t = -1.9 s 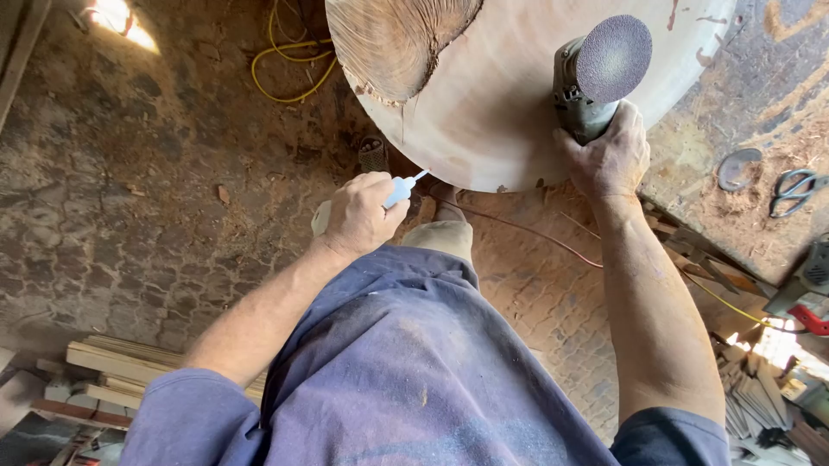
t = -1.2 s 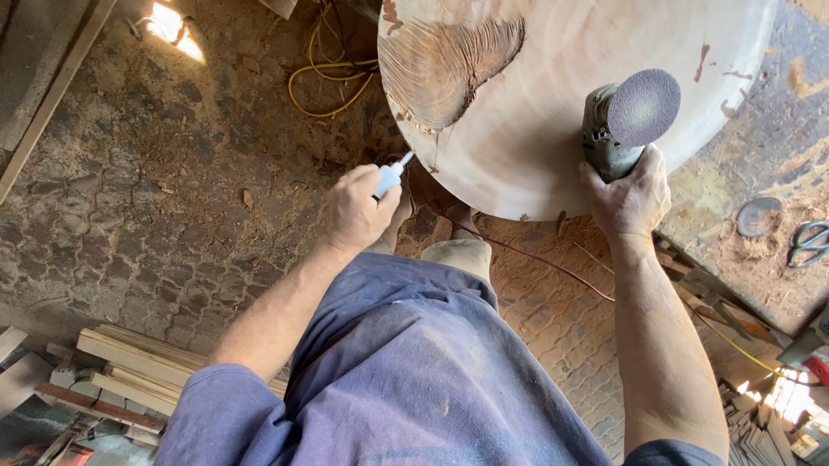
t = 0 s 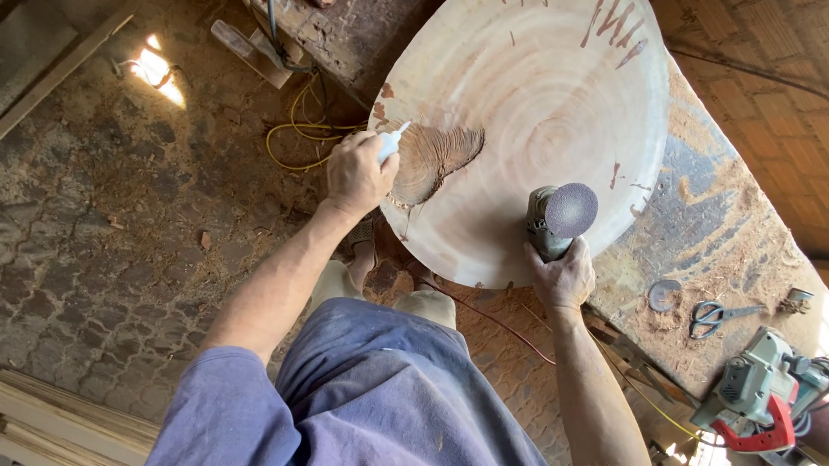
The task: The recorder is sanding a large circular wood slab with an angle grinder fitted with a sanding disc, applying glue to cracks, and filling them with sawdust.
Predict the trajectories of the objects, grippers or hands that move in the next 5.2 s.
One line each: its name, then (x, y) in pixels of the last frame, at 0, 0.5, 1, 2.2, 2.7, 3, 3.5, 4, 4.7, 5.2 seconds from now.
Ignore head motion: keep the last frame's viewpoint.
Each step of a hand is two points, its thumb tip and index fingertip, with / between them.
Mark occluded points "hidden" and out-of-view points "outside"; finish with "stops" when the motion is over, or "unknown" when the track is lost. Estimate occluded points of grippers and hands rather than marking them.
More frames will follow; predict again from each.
angle grinder with sanding disc: (551, 229) (552, 231) (549, 228) (581, 275) (637, 289) (559, 298) (549, 248) (676, 185) (678, 206) (690, 205)
small white glue bottle: (387, 144) (421, 149) (400, 193) (671, 288) (718, 279) (718, 279) (718, 279) (718, 279) hidden hidden
left hand: (393, 152)/(383, 154) (429, 155)/(420, 160) (415, 209)/(406, 223) (625, 344)/(610, 341) (608, 380)/(605, 373) (513, 378)/(505, 348) (522, 358)/(516, 343) (642, 290)/(605, 276) (677, 312)/(652, 304) (668, 300)/(625, 292)
right hand: (526, 242)/(565, 246) (524, 247)/(568, 246) (522, 246)/(563, 234) (682, 296)/(726, 293) (660, 344)/(645, 309) (590, 280)/(561, 266) (569, 280)/(527, 237) (742, 200)/(676, 157) (748, 229)/(660, 206) (759, 212)/(677, 189)

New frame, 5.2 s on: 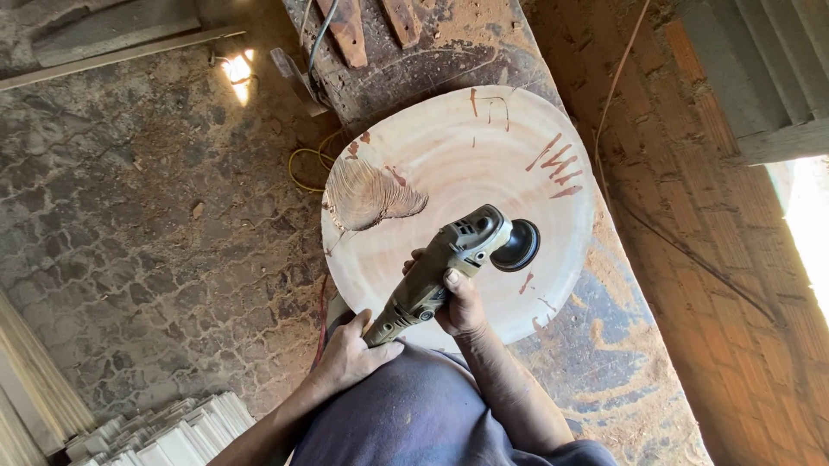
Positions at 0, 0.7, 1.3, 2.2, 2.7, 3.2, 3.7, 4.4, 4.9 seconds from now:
angle grinder with sanding disc: (435, 272) (454, 268) (382, 230) (361, 179) (531, 146) (500, 135) (420, 150) (563, 155) (607, 225)
left hand: (397, 349)/(378, 333) (423, 338)/(415, 325) (401, 324)/(386, 321) (379, 234)/(407, 275) (507, 201)/(492, 236) (486, 202)/(484, 240) (419, 221)/(427, 254) (522, 204)/(500, 243) (553, 246)/(515, 263)
right hand: (447, 278)/(424, 249) (473, 267)/(439, 248) (373, 230)/(376, 217) (349, 193)/(356, 183) (515, 140)/(512, 149) (485, 144)/(486, 146) (406, 166)/(408, 168) (552, 147)/(543, 156) (606, 216)/(599, 214)

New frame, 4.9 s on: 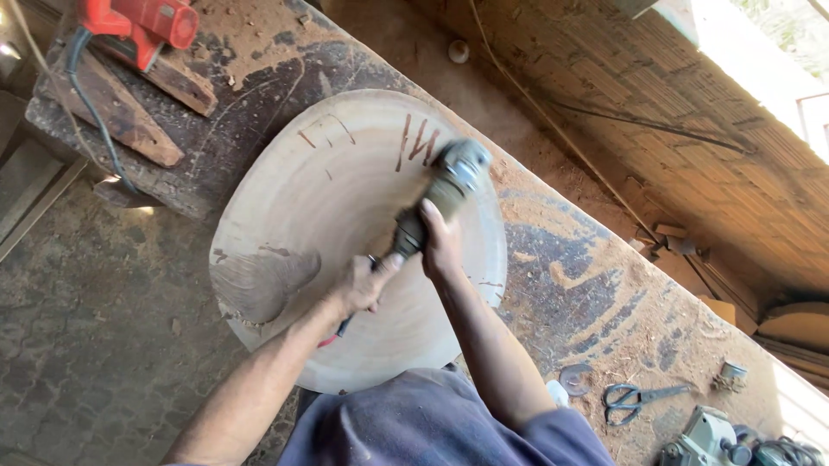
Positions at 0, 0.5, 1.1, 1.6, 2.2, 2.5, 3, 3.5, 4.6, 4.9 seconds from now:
angle grinder with sanding disc: (438, 201) (361, 183) (347, 192) (321, 199) (417, 231) (334, 232) (312, 246) (236, 265) (234, 294) (334, 254)
left hand: (401, 259)/(383, 297) (357, 253)/(361, 295) (338, 257)/(339, 302) (323, 267)/(334, 294) (388, 296)/(372, 330) (331, 303)/(337, 339) (318, 320)/(321, 353) (258, 331)/(287, 362) (257, 357)/(290, 378) (338, 321)/(345, 348)
right hand: (420, 202)/(424, 194) (339, 195)/(344, 194) (320, 198)/(328, 193) (298, 218)/(308, 209) (389, 237)/(397, 230) (314, 252)/(325, 234) (294, 265)/(301, 258) (214, 292)/(233, 272) (214, 321)/(227, 303) (314, 274)/(316, 262)

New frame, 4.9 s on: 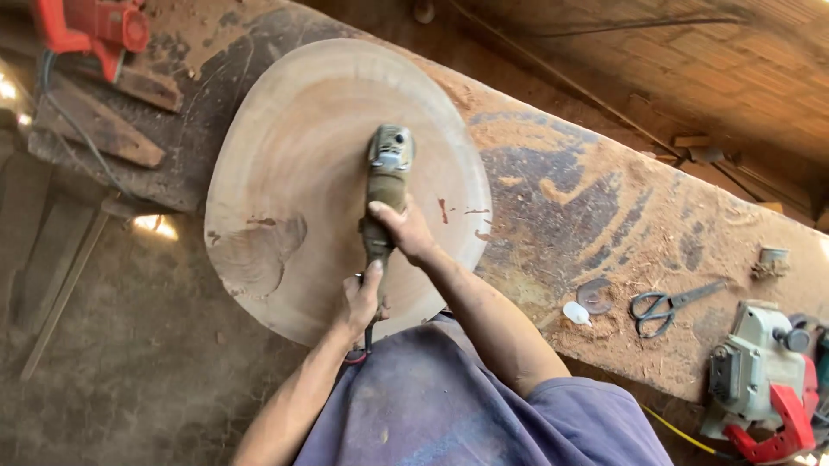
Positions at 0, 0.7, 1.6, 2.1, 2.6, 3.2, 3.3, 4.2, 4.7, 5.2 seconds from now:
angle grinder with sanding disc: (385, 193) (305, 202) (453, 193) (294, 227) (469, 245) (361, 236) (348, 245) (411, 255) (377, 256) (462, 282)
left hand: (381, 263)/(385, 293) (301, 263)/(320, 297) (424, 254)/(407, 288) (293, 289)/(317, 328) (430, 298)/(410, 337) (341, 296)/(345, 333) (332, 301)/(340, 345) (373, 309)/(363, 341) (346, 311)/(340, 351) (419, 324)/(400, 357)
right hand: (363, 207)/(366, 197) (274, 210)/(295, 202) (427, 193)/(439, 182) (278, 242)/(292, 237) (447, 248)/(459, 239) (338, 246)/(345, 233) (325, 255)/(332, 245) (385, 261)/(394, 246) (348, 258)/(361, 254) (446, 282)/(453, 274)

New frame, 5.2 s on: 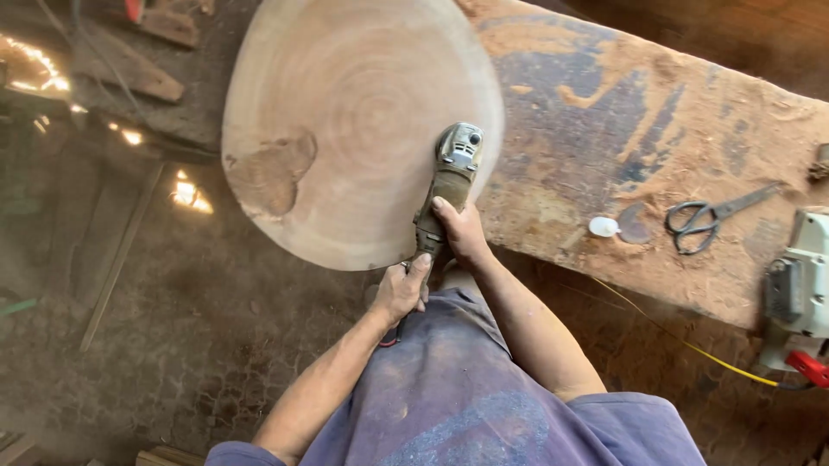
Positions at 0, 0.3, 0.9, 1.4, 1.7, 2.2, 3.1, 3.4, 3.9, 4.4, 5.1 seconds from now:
angle grinder with sanding disc: (447, 192) (330, 222) (393, 215) (452, 212) (341, 249) (387, 240) (329, 276) (363, 276) (457, 288) (307, 328) (303, 317)
left hand: (425, 255)/(425, 297) (330, 288)/(350, 320) (380, 281)/(389, 324) (430, 280)/(425, 324) (342, 313)/(359, 350) (373, 304)/(384, 346) (333, 335)/(358, 378) (358, 340)/(377, 383) (451, 357)/(456, 399) (313, 400)/(341, 431) (297, 385)/(316, 427)
right hand: (430, 199)/(437, 190) (303, 241)/(317, 227) (365, 226)/(379, 218) (431, 226)/(438, 215) (321, 267)/(336, 251) (359, 253)/(374, 242) (306, 295)/(329, 279) (340, 294)/(356, 281) (437, 306)/(446, 288) (280, 361)/(304, 331) (276, 344)/(303, 320)

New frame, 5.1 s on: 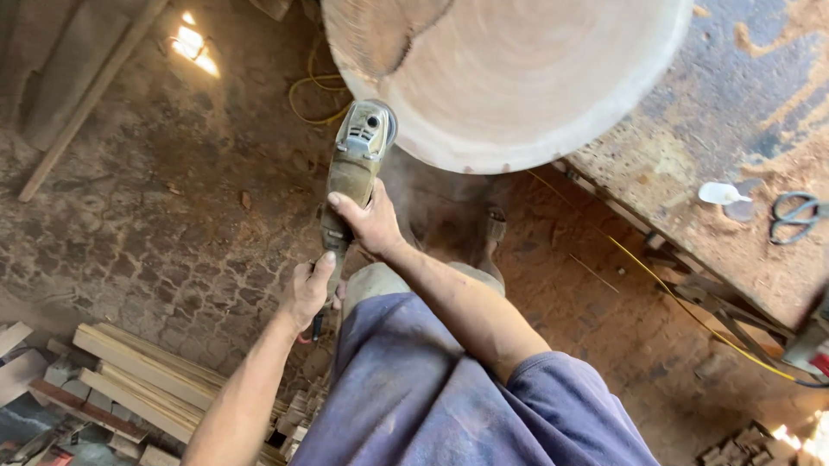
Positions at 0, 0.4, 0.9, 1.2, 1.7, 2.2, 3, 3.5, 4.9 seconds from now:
angle grinder with sanding disc: (351, 179) (505, 189) (576, 191) (492, 221) (413, 200) (316, 155) (302, 138) (266, 105) outside
left hand: (335, 251)/(347, 297) (493, 260)/(489, 303) (557, 266)/(529, 282) (482, 289)/(473, 331) (382, 273)/(374, 312) (296, 228)/(298, 274) (299, 219)/(316, 266) (308, 186)/(351, 223) outside
right hand: (323, 199)/(346, 185) (488, 202)/(496, 186) (557, 207)/(557, 193) (469, 237)/(478, 217) (385, 213)/(402, 200) (273, 164)/(306, 156) (278, 162)/(293, 150) (251, 136)/(268, 119) outside

